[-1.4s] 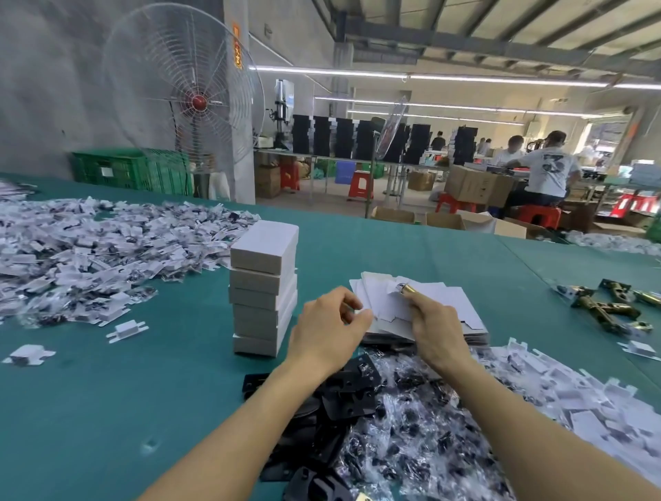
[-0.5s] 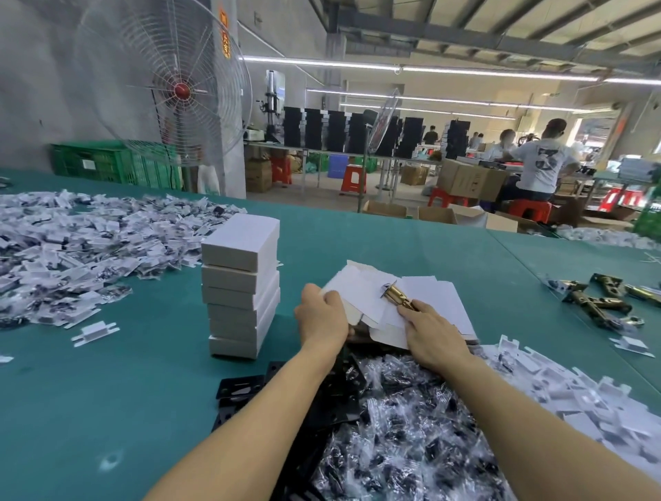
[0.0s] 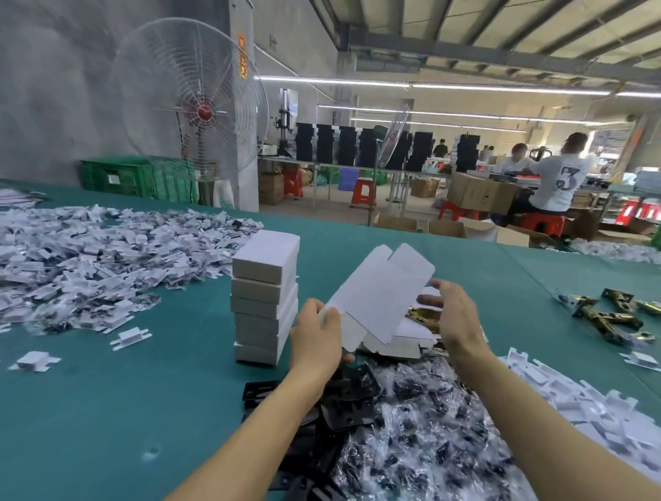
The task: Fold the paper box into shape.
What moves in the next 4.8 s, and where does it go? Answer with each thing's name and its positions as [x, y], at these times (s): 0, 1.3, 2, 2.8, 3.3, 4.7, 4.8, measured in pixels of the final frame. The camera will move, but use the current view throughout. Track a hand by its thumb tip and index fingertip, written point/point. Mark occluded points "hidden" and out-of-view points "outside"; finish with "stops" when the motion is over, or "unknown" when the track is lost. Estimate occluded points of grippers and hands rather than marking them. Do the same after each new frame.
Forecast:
white paper box: [378, 294] [351, 369] [344, 408] [354, 422] [412, 398] [401, 364] [399, 373]
left hand: [328, 308]/[325, 323] [368, 374]/[412, 358] [380, 374]/[399, 332] [368, 314]/[408, 361] [443, 404]/[411, 304] [426, 408]/[400, 318] [423, 410]/[401, 322]
right hand: [438, 285]/[420, 285] [361, 392]/[375, 329] [360, 407]/[386, 390] [396, 370]/[375, 359] [447, 342]/[458, 338] [427, 347]/[417, 324] [418, 351]/[406, 342]

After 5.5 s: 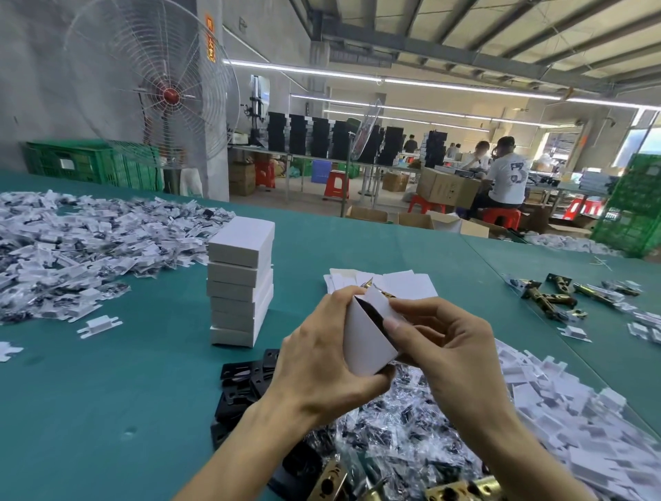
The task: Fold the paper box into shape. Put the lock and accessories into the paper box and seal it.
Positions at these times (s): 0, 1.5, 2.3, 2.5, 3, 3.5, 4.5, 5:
white paper box: [369, 334] [368, 314] [314, 303] [311, 300] [310, 291] [308, 296] [357, 337] [352, 331]
brass door latch: [327, 484] [327, 484] [327, 484] [327, 484] outside [307, 494] [377, 297] hidden
left hand: [396, 371]/[370, 292] [403, 364]/[360, 277] [339, 311]/[330, 296] [332, 309]/[327, 294] [330, 303]/[315, 284] [326, 307]/[314, 290] [360, 380]/[361, 349] [364, 373]/[365, 337]
right hand: [386, 325]/[386, 307] [382, 324]/[385, 288] [334, 418]/[330, 398] [316, 468]/[338, 459] outside/[343, 462] [310, 451]/[332, 423] [379, 279]/[380, 261] [355, 292]/[352, 297]

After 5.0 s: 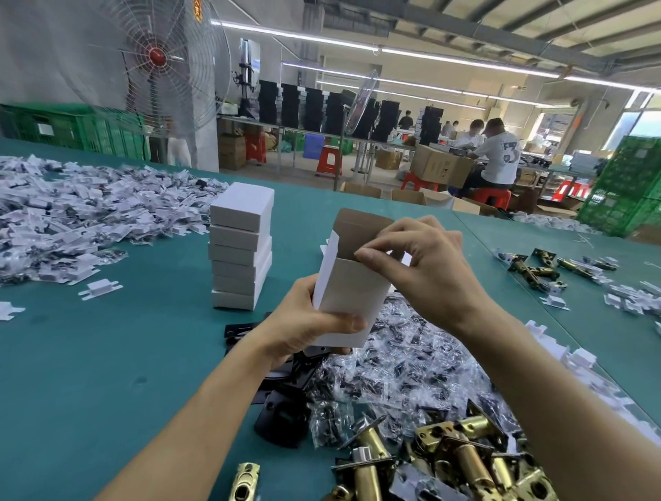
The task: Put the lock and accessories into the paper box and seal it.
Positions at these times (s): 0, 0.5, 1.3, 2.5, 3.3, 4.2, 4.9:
white paper box: [353, 289] [346, 290] [373, 320] [363, 297] [326, 253] [294, 248] [303, 250]
left hand: [364, 327]/[365, 295] [367, 310]/[357, 294] [386, 360]/[386, 339] [386, 335]/[386, 305] [354, 279]/[335, 264] [318, 263]/[309, 259] [325, 268]/[316, 258]
right hand: [358, 251]/[355, 256] [486, 314]/[464, 309] [499, 334]/[481, 322] [402, 274]/[397, 269] [388, 257]/[386, 262] [311, 349]/[294, 322] [315, 342]/[309, 340]

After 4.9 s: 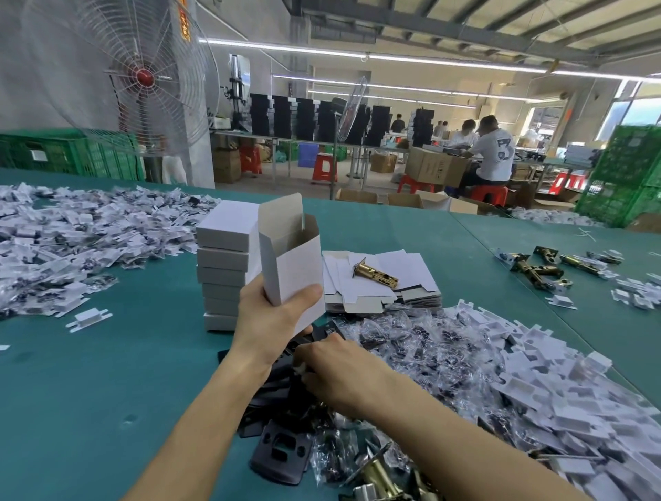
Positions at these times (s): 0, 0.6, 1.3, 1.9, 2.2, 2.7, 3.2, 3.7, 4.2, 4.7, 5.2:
white paper box: [293, 269] [310, 284] [336, 309] [351, 326] [364, 342] [375, 361] [372, 364] [374, 366] [375, 367] [372, 362] [339, 285]
black strike plate: [303, 370] [372, 301] [342, 290] hidden hidden hidden hidden hidden hidden hidden hidden
left hand: [318, 286]/[308, 276] [338, 310]/[322, 295] [358, 339]/[351, 318] [371, 346]/[372, 320] [383, 359]/[380, 334] [381, 347]/[354, 299] [385, 348]/[372, 324] [378, 333]/[359, 308] [368, 326]/[366, 324] [369, 326]/[365, 309] [318, 273]/[305, 267]
right hand: [312, 364]/[306, 362] [373, 296]/[361, 286] [341, 279]/[324, 282] [381, 295]/[376, 253] [393, 320]/[387, 275] [394, 342]/[383, 332] [390, 324]/[392, 293] [387, 325]/[388, 317] [392, 347]/[381, 325] [389, 338]/[383, 323] [374, 282]/[376, 263]

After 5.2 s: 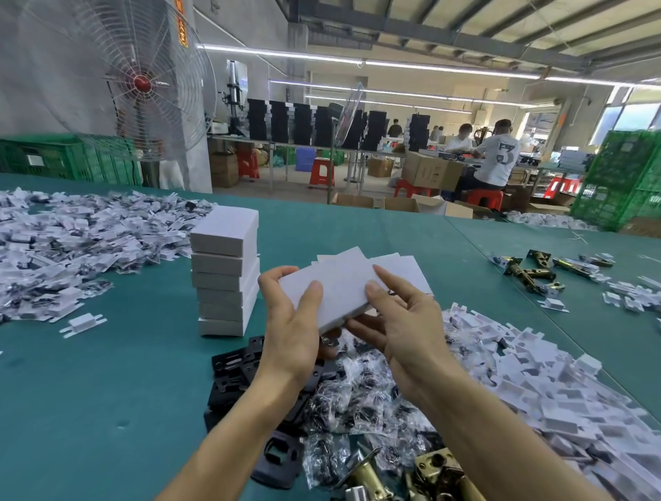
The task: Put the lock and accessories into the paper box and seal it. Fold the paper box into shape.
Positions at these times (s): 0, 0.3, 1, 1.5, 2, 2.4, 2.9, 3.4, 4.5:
white paper box: [330, 289] [347, 284] [246, 196] [222, 206] [230, 208] stops
white paper box: hidden hidden hidden [356, 276] [356, 276] [356, 276] [356, 276] [345, 270] [338, 258]
left hand: [310, 277]/[297, 271] [333, 288]/[318, 281] [283, 215]/[213, 205] [256, 217]/[188, 214] [258, 226]/[194, 209] [274, 227]/[233, 200] [372, 316]/[363, 288] [323, 295]/[337, 293] [283, 281]/[292, 279]
right hand: [366, 286]/[368, 267] [379, 273]/[377, 259] [340, 253]/[344, 236] [348, 299]/[337, 297] [354, 308]/[343, 308] [386, 317]/[379, 319] [386, 284]/[380, 268] [388, 278]/[382, 273] [381, 261]/[379, 255]

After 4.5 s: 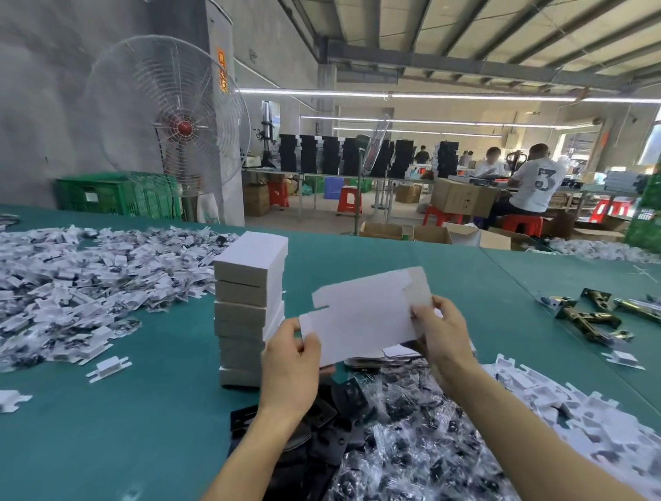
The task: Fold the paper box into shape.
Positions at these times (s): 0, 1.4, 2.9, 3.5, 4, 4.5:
white paper box: [367, 315] [360, 406] [376, 385] [382, 400] stops
left hand: [307, 331]/[316, 330] [393, 424]/[373, 320] [396, 417]/[376, 351] [401, 428]/[378, 333] [398, 426]/[389, 327] [406, 417]/[388, 323]
right hand: [413, 309]/[412, 302] [387, 360]/[387, 362] [404, 357]/[401, 323] [401, 372]/[404, 366] [405, 372]/[393, 365] [399, 377]/[388, 348]

